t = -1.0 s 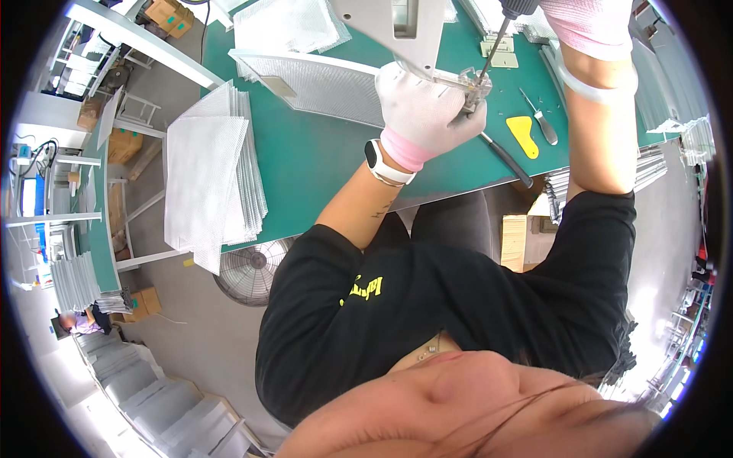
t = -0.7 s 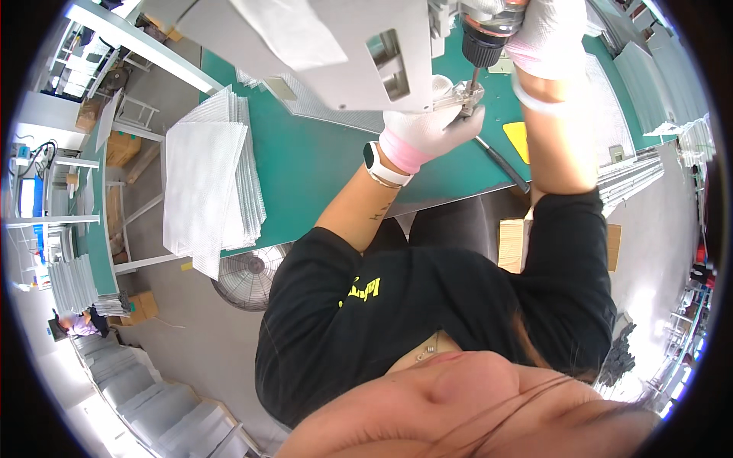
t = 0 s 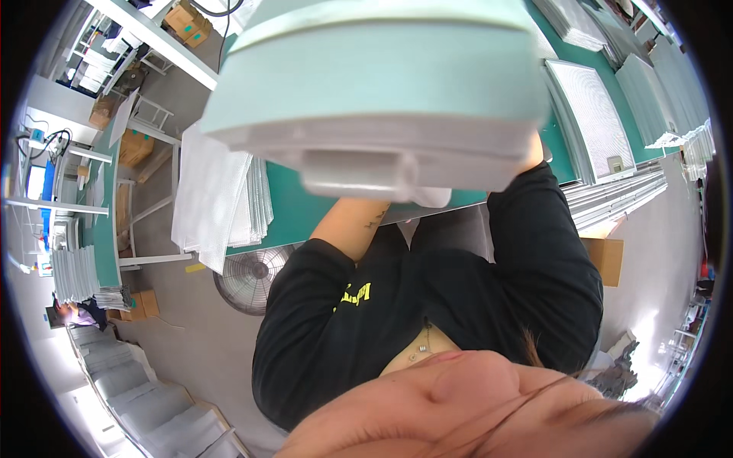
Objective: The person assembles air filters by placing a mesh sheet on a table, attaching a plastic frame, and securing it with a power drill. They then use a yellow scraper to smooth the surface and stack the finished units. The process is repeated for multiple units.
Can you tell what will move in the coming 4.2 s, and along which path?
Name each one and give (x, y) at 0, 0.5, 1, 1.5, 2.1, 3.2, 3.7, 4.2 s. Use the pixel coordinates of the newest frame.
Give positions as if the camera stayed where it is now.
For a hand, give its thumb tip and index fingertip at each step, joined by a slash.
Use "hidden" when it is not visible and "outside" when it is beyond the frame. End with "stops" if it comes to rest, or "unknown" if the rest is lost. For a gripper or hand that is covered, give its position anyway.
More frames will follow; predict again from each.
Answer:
power drill with grey screw feeder: (384, 86) (440, 50) (446, 64) (431, 104) (429, 138) (423, 167) (544, 19) hidden
framed metal mesh filter: (340, 119) (334, 118) (354, 193) (433, 244) (438, 251) (484, 258) (434, 237) (537, 161)
left hand: (471, 119)/(465, 104) (438, 165)/(427, 152) (356, 259)/(359, 248) (415, 227)/(418, 215) (432, 237)/(422, 226) (443, 240)/(446, 215) (437, 211)/(424, 197) (243, 209)/(218, 193)
right hand: outside outside outside outside (561, 23)/(514, 27) (479, 111)/(436, 95) (546, 45)/outside (608, 198)/(618, 175)

